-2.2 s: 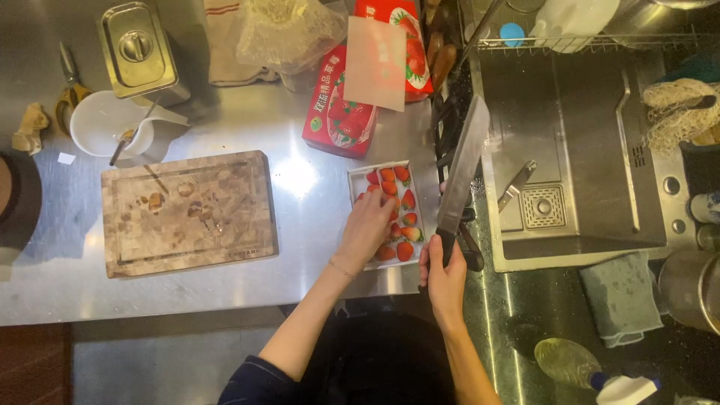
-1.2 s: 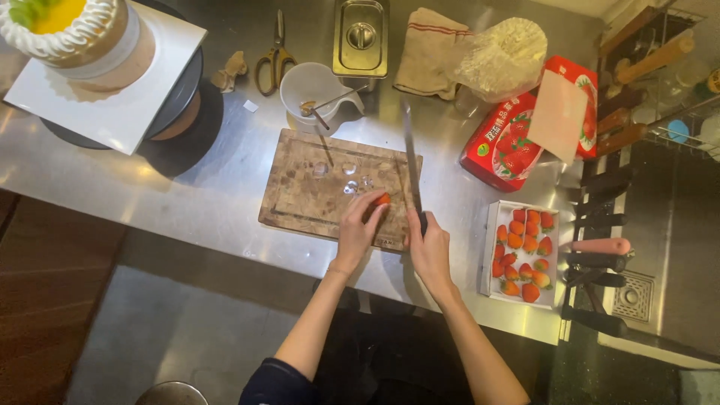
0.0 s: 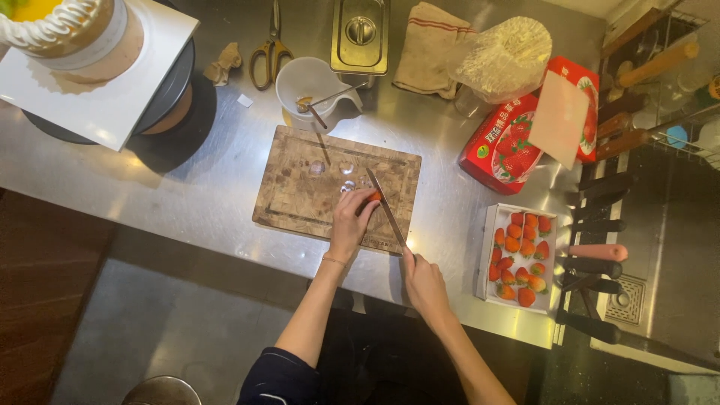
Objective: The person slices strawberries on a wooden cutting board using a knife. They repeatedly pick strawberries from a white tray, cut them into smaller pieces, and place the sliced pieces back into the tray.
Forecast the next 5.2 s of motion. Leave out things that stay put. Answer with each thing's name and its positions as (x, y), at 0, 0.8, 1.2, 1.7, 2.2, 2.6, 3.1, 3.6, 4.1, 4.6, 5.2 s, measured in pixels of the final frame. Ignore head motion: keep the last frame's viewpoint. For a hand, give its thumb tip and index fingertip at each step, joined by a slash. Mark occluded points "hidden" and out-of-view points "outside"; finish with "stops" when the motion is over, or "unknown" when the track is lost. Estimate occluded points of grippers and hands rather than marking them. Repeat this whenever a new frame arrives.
black-handled kitchen knife: (394, 224) (386, 226) (382, 220) (408, 237) (427, 257) (567, 281) (591, 290) (593, 289) (457, 241) (404, 237) (393, 208)
small orange-red strawberry: (375, 196) (359, 180) (359, 180) (349, 188) (350, 176) (322, 177) stops
small red strawberry: hidden hidden hidden hidden hidden hidden hidden hidden (429, 220) (387, 210) (387, 208)
left hand: (378, 202)/(377, 191) (361, 186)/(362, 178) (362, 187)/(360, 179) (344, 199)/(345, 185) (356, 201)/(367, 194) (428, 203)/(436, 191) (543, 256)/(543, 238) (536, 274)/(536, 259) (429, 228)/(426, 218) (386, 216)/(387, 205) (388, 215)/(389, 204)
right hand: (407, 250)/(410, 268) (402, 255)/(413, 268) (394, 247)/(406, 264) (424, 269)/(423, 280) (434, 282)/(456, 285) (549, 323)/(536, 340) (577, 327)/(558, 340) (584, 321)/(564, 332) (469, 275)/(454, 300) (418, 266)/(418, 284) (404, 230)/(409, 246)

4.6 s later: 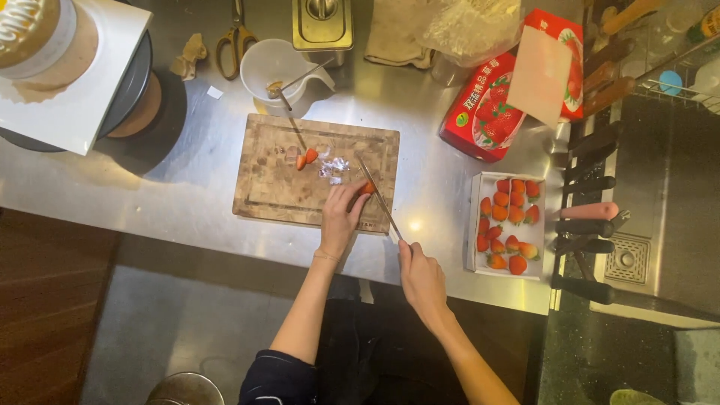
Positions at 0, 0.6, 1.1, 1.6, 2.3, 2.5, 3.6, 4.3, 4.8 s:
black-handled kitchen knife: (387, 214) (374, 186) (383, 203) (369, 207) (373, 206) (386, 209) (439, 226) (474, 234) (593, 241)
small red strawberry: (368, 188) (368, 186) (351, 175) (347, 179) (346, 177) (339, 176) (286, 159) stops
left hand: (368, 194)/(367, 183) (369, 193)/(369, 181) (356, 179)/(350, 170) (348, 185)/(347, 176) (350, 183)/(345, 173) (341, 185)/(325, 167) (429, 220)/(427, 181) (443, 185)/(445, 175) (406, 204)/(414, 180)
right hand: (402, 242)/(406, 261) (386, 207)/(395, 223) (400, 236)/(405, 254) (387, 235)/(399, 252) (387, 230)/(397, 247) (407, 231)/(400, 265) (440, 248)/(460, 253) (471, 256)/(497, 262) (581, 278)/(580, 291)

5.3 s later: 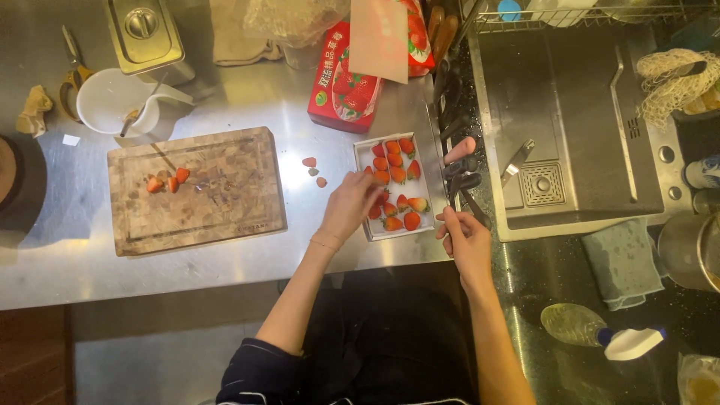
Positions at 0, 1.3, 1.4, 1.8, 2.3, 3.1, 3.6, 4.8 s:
black-handled kitchen knife: (444, 180) (448, 183) (448, 182) (428, 172) (265, 202) (235, 184) (253, 204) (271, 212)
deep red strawberry: hidden hidden hidden (368, 170) (232, 189) (229, 189) (214, 181) (213, 184)
left hand: (382, 191)/(379, 188) (422, 179)/(412, 155) (415, 179)/(411, 156) (383, 182)/(369, 161) (238, 193)/(225, 182) (233, 191)/(228, 181) (224, 187)/(204, 168) (212, 190)/(206, 183)
right hand: (448, 208)/(438, 219) (453, 221)/(440, 233) (452, 219)/(438, 232) (437, 212)/(417, 231) (284, 226)/(300, 243) (246, 200)/(271, 213) (275, 230)/(291, 248) (298, 231)/(306, 265)

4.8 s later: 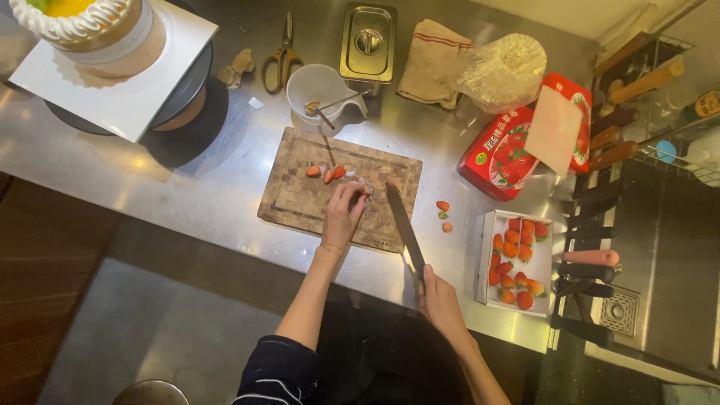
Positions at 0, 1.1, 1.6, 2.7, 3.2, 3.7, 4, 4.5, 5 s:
black-handled kitchen knife: (408, 239) (479, 276) (570, 293) (568, 272) (409, 232) (393, 232) (381, 198) (402, 229) (394, 231)
deep red strawberry: (364, 191) hidden hidden hidden (442, 226) stops
red strawberry with green cap: hidden hidden hidden (509, 228) (379, 206) (377, 205) (378, 206) (374, 195) (377, 196)
left hand: (364, 196)/(363, 189) (474, 243)/(480, 239) (496, 223)/(502, 214) (510, 228)/(506, 221) (384, 213)/(379, 202) (379, 210)/(381, 199) (379, 210)/(380, 200) (373, 201)/(373, 186) (377, 203)/(376, 194)
right hand: (428, 266)/(421, 299) (473, 295)/(499, 310) (571, 337)/(562, 351) (577, 306)/(541, 322) (428, 259)/(422, 288) (407, 260)/(402, 286) (392, 220)/(390, 243) (420, 264)/(411, 283) (410, 264)/(409, 282)

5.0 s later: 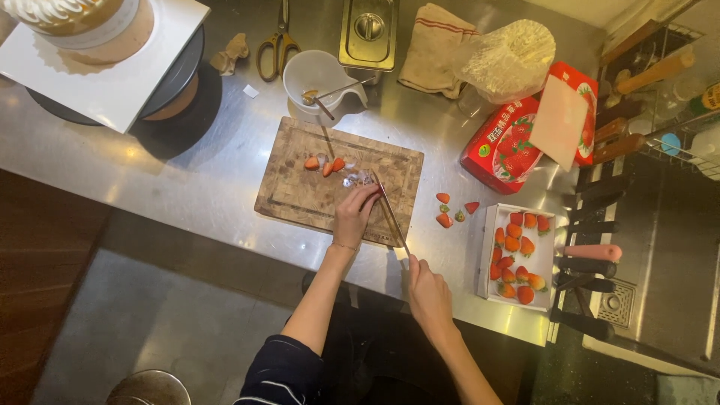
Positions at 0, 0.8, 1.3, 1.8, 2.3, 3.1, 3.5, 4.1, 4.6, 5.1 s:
black-handled kitchen knife: (396, 226) (408, 239) (419, 239) (455, 240) (460, 235) (598, 289) (598, 282) (442, 236) (410, 232) (402, 219)
red strawberry with green cap: (379, 190) (361, 197) (363, 183) (364, 171) (357, 167) stops
left hand: (379, 198)/(378, 188) (362, 203)/(357, 192) (378, 190)/(379, 184) (367, 172)/(363, 163) (462, 238)/(476, 227) (545, 221)/(536, 217) (528, 223)/(535, 219) (399, 203)/(391, 191) (390, 205)/(392, 196) (386, 206)/(391, 196)
right hand: (412, 260)/(411, 277) (424, 270)/(429, 281) (425, 264)/(445, 266) (462, 281)/(471, 292) (462, 268)/(478, 272) (588, 328)/(565, 336) (593, 324)/(571, 331) (462, 268)/(450, 288) (426, 263)/(424, 277) (416, 249)/(418, 265)

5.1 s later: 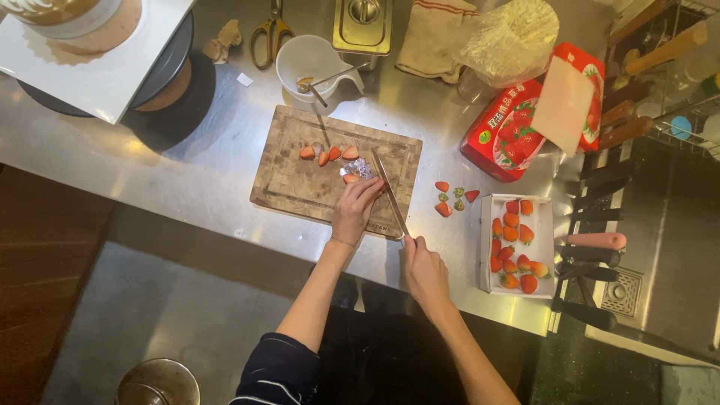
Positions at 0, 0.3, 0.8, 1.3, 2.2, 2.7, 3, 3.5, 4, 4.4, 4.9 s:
black-handled kitchen knife: (395, 206) (393, 200) (414, 227) (404, 223) (412, 232) (397, 228) (397, 227) (395, 223) (409, 242) (421, 225) (405, 220)
left hand: (380, 193)/(384, 183) (382, 193)/(386, 182) (380, 182)/(386, 164) (379, 183)/(378, 171) (366, 197)/(363, 188) (376, 191)/(377, 182) (374, 191)/(377, 181) (376, 190)/(377, 181) (376, 202)/(379, 195) (384, 173)/(385, 172) (385, 188)/(384, 176)
right hand: (409, 236)/(412, 252) (401, 223)/(406, 237) (428, 265)/(421, 278) (419, 259)/(421, 274) (429, 261)/(425, 285) (413, 258)/(414, 274) (408, 258)/(414, 273) (407, 249)/(410, 264) (419, 276)/(438, 278) (431, 257)/(430, 274) (415, 248)/(413, 268)

